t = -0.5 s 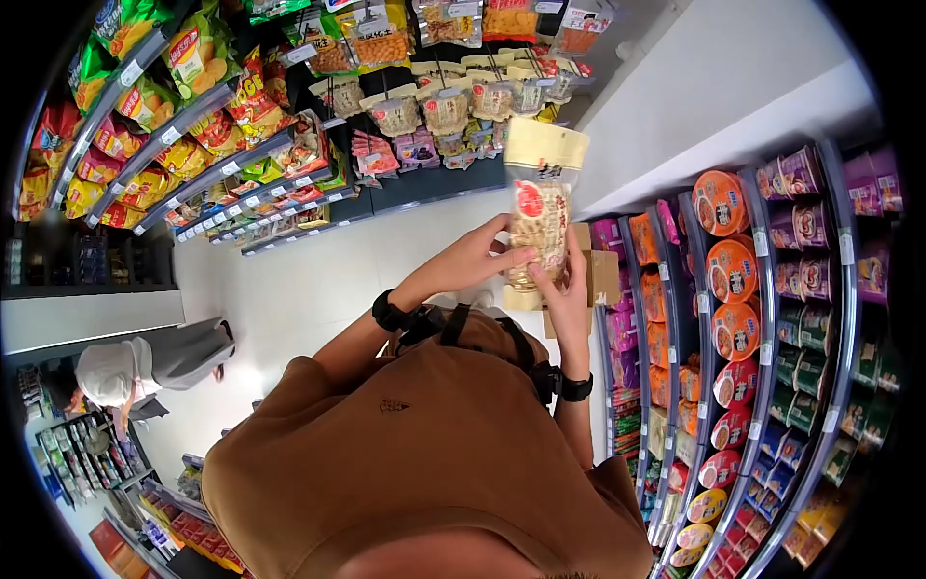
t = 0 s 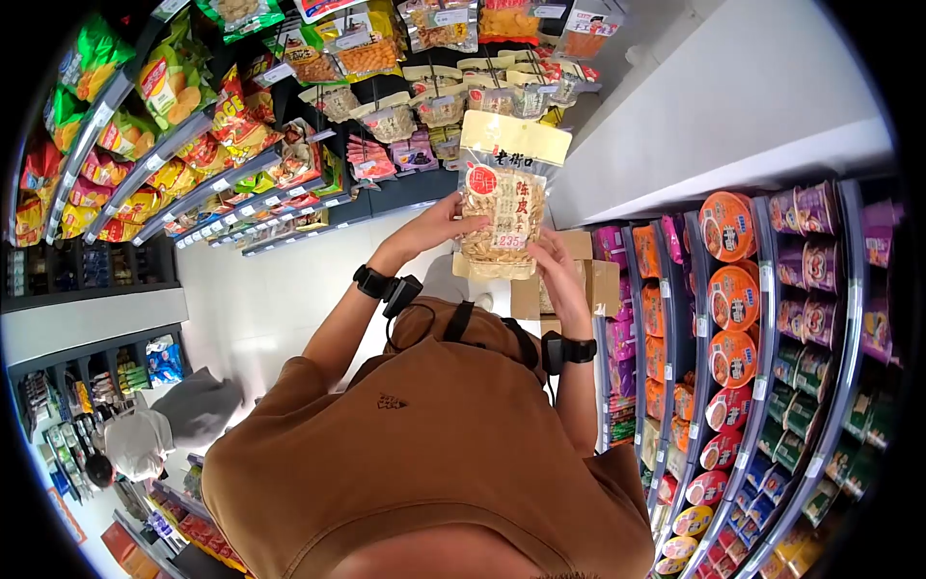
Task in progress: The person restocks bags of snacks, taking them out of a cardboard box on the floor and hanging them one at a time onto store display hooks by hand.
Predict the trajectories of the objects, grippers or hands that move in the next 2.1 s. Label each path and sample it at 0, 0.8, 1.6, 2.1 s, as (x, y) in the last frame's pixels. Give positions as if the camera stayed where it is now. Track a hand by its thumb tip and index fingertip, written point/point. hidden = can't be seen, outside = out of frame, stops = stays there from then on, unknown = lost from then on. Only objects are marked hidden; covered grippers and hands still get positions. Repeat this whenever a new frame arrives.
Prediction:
cream-colored snack bag with clear window: (505, 197) (517, 137) (517, 118) (516, 117)
left hand: (486, 214)/(486, 197) (509, 127)/(498, 137) (499, 111)/(490, 115) (499, 109)/(489, 113)
right hand: (531, 244)/(538, 223) (530, 153)/(539, 161) (527, 132)/(536, 136) (528, 131)/(536, 136)

